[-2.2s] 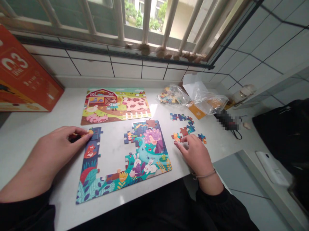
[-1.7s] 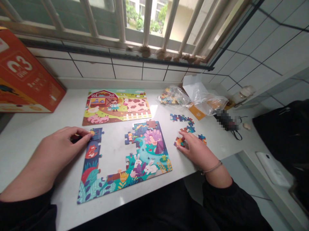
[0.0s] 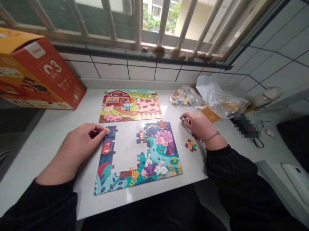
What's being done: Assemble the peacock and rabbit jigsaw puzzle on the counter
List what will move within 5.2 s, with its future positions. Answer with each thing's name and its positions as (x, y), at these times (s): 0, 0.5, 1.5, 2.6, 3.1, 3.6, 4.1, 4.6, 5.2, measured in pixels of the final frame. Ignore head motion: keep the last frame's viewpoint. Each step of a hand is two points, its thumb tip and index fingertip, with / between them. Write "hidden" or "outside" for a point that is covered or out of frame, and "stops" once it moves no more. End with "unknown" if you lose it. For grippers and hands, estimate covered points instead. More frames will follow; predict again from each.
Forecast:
blue and teal puzzle piece: (184, 119) (144, 148) stops
left hand: (107, 132)/(103, 133) (106, 131)/(104, 134) (141, 155)/(140, 144) (143, 153)/(141, 147) (140, 149)/(142, 149) (99, 129)/(100, 126) (108, 138)/(104, 130) (109, 135)/(104, 130) (106, 137)/(108, 127)
right hand: (187, 120)/(183, 118) (148, 150)/(147, 150) (150, 147)/(148, 141) (150, 150)/(151, 149) (150, 150)/(149, 150) (158, 130)/(159, 134) (164, 122)/(166, 129) (154, 146)/(157, 149) (207, 141)/(205, 141)

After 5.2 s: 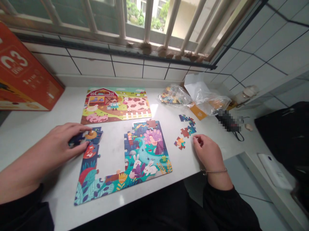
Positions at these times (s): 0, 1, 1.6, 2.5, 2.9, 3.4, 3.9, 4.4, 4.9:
orange animal puzzle piece: (180, 143) (180, 143) (179, 145) (120, 167) stops
navy puzzle piece with yellow patch: (91, 135) (94, 139) (88, 139) (89, 141) (89, 140) (87, 143) (86, 142) (86, 143) (113, 147)
blue puzzle piece with yellow tab: (77, 139) (74, 141) (70, 141) (66, 146) (65, 146) (58, 148) (46, 149) stops
left hand: (88, 141)/(90, 130) (90, 140)/(88, 138) (87, 137)/(89, 136) (90, 140)/(91, 139) (90, 140)/(91, 139) (68, 135)/(76, 132) (92, 148)/(87, 141) (91, 151)/(85, 143) (105, 146)/(110, 139)
right hand: (194, 138)/(193, 139) (194, 133)/(195, 126) (179, 150)/(179, 140) (124, 175)/(120, 156) (121, 175)/(120, 160) (121, 170)/(120, 173) (130, 156)/(131, 161) (135, 150)/(137, 157) (135, 150)/(137, 158)

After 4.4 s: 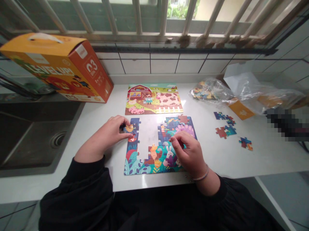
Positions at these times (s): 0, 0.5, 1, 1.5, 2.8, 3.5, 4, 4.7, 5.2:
navy puzzle piece with yellow patch: (129, 128) (150, 134) (151, 136) (162, 139) (181, 134) stops
blue puzzle piece with yellow tab: (122, 128) (122, 128) (122, 128) (122, 128) (125, 120) (124, 120) (123, 120) (134, 126) (133, 127)
blue, teal and orange puzzle piece: (246, 143) (246, 143) (246, 143) (246, 143) (246, 143) (246, 141) (249, 143) (197, 133) (154, 141)
left hand: (133, 135)/(129, 128) (147, 131)/(149, 127) (154, 129)/(157, 129) (154, 137)/(156, 132) (123, 125)/(117, 125) (123, 125)/(116, 126) (124, 124)/(119, 122) (136, 130)/(138, 126) (136, 130)/(138, 126)
right hand: (173, 139)/(173, 146) (172, 139)/(173, 146) (172, 138)/(173, 146) (165, 144)/(164, 141) (182, 136)/(180, 131) (241, 143)/(240, 134) (240, 143)/(244, 142) (193, 132)/(193, 128) (152, 137)/(156, 136)

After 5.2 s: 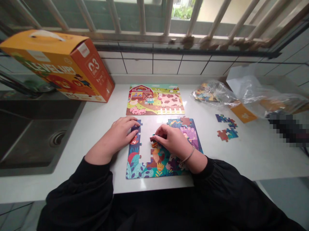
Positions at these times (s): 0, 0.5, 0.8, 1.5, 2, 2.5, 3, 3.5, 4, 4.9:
blue puzzle piece with yellow tab: (135, 128) (135, 128) (135, 128) (135, 128) (130, 124) (123, 122) (127, 118) (147, 124) (143, 118) (139, 123)
left hand: (137, 131)/(140, 127) (137, 131)/(140, 127) (137, 131)/(140, 127) (137, 131)/(139, 128) (132, 125)/(135, 123) (124, 126)/(119, 122) (131, 121)/(125, 115) (147, 123)/(138, 124) (143, 119)/(137, 115) (138, 123)/(133, 120)
right hand: (153, 139)/(157, 137) (152, 140)/(159, 141) (153, 140)/(159, 141) (158, 146)/(156, 145) (158, 147)/(155, 144) (157, 146)/(156, 144) (173, 121)/(172, 122) (171, 122)/(171, 123) (248, 122)/(244, 124) (228, 128)/(228, 125)

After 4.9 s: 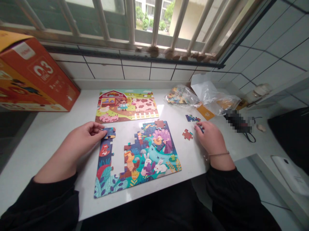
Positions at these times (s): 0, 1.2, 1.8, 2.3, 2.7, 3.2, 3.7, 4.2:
dark blue patterned puzzle piece: (200, 126) (128, 135) (127, 141) (127, 141) (126, 141) (118, 144) (115, 144) (113, 144)
right hand: (195, 127)/(195, 125) (132, 135)/(129, 129) (130, 141)/(133, 137) (128, 140)/(131, 139) (131, 146)/(130, 140) (126, 148)/(124, 142) (122, 147)/(119, 148) (121, 147)/(114, 146)

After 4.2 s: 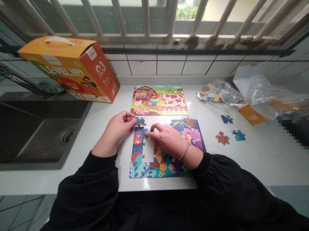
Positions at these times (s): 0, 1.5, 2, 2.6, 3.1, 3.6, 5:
blue puzzle piece with yellow tab: (140, 122) (148, 125) (151, 136) (157, 132) (163, 125) (163, 130) (156, 133)
left hand: (138, 121)/(135, 118) (146, 124)/(142, 122) (152, 130)/(153, 130) (150, 126)/(149, 125) (149, 131)/(149, 131) stops
right hand: (152, 138)/(145, 135) (164, 126)/(158, 123) (155, 132)/(155, 129) (161, 129)/(161, 124) (169, 124)/(164, 118) (171, 126)/(169, 128) (160, 137)/(158, 137)

